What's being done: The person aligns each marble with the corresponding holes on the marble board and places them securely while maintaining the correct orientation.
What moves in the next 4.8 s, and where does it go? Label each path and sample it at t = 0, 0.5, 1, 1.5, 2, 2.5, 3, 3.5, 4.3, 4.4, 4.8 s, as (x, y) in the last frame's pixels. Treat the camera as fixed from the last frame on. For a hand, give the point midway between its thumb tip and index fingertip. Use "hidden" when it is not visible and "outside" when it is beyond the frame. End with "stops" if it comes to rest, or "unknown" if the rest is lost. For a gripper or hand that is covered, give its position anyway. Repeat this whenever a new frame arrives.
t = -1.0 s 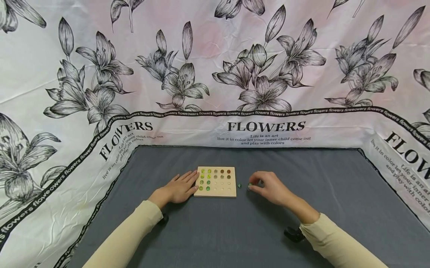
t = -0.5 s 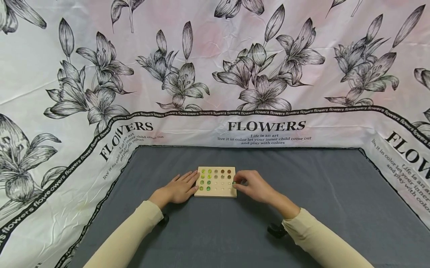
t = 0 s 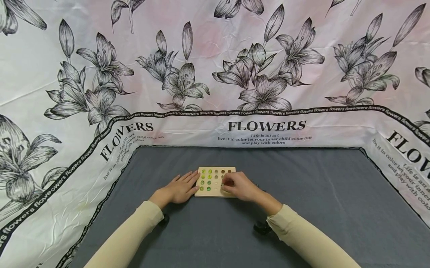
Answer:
green glass marble: (257, 185) (257, 185) (257, 185) (257, 185) (257, 185) (257, 185) (257, 185) (258, 186) (257, 184) (255, 183) (244, 184)
right hand: (225, 186) (219, 182) (218, 182) (223, 185) (241, 185) (260, 180) (262, 183) (259, 184) (259, 183) (258, 184) (246, 184)

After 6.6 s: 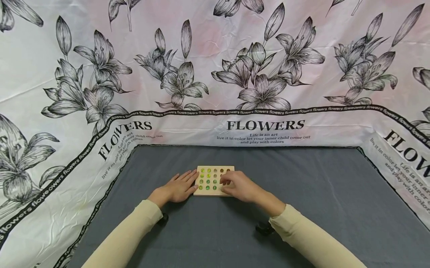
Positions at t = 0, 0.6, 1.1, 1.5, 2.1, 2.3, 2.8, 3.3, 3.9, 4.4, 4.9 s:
green glass marble: (251, 181) (251, 181) (251, 181) (251, 181) (251, 181) (251, 181) (252, 180) (245, 179) (230, 182) (223, 182) (222, 182)
right hand: (223, 187) (245, 182) (255, 180) (257, 181) (254, 180) (253, 180) (253, 179) (247, 178) (232, 183) (225, 182) (225, 181)

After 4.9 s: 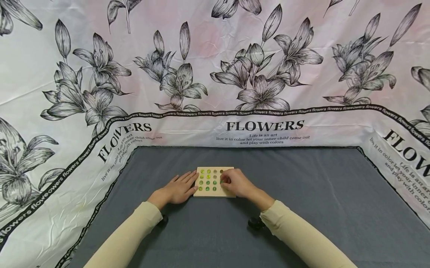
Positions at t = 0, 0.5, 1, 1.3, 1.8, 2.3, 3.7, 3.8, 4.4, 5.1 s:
green glass marble: hidden hidden hidden hidden hidden (261, 192) (244, 188) (241, 186) (226, 186) (222, 188)
right hand: (224, 182) (233, 179) (248, 178) (254, 181) (260, 188) (262, 191) (246, 188) (243, 188) (228, 187) (223, 188)

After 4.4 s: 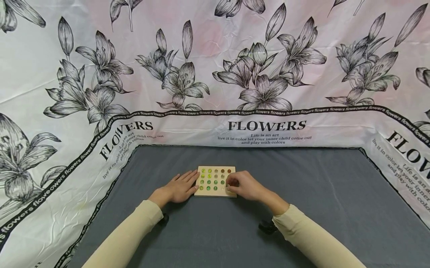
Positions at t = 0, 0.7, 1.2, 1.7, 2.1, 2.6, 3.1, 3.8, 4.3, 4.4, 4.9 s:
right hand: (229, 187) (224, 188) (230, 185) (248, 183) (254, 183) (253, 186) stops

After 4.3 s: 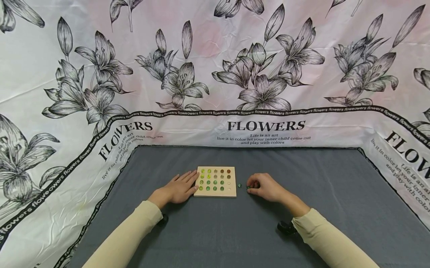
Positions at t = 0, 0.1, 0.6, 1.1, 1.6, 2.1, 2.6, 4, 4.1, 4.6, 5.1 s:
green glass marble: (249, 188) (249, 188) (248, 186) (244, 185) (239, 184) (234, 183) (230, 183) stops
right hand: (250, 188) (250, 188) (250, 187) (246, 186) (241, 185) (236, 184) (233, 182) (238, 182) (239, 182) (242, 184) (242, 185)

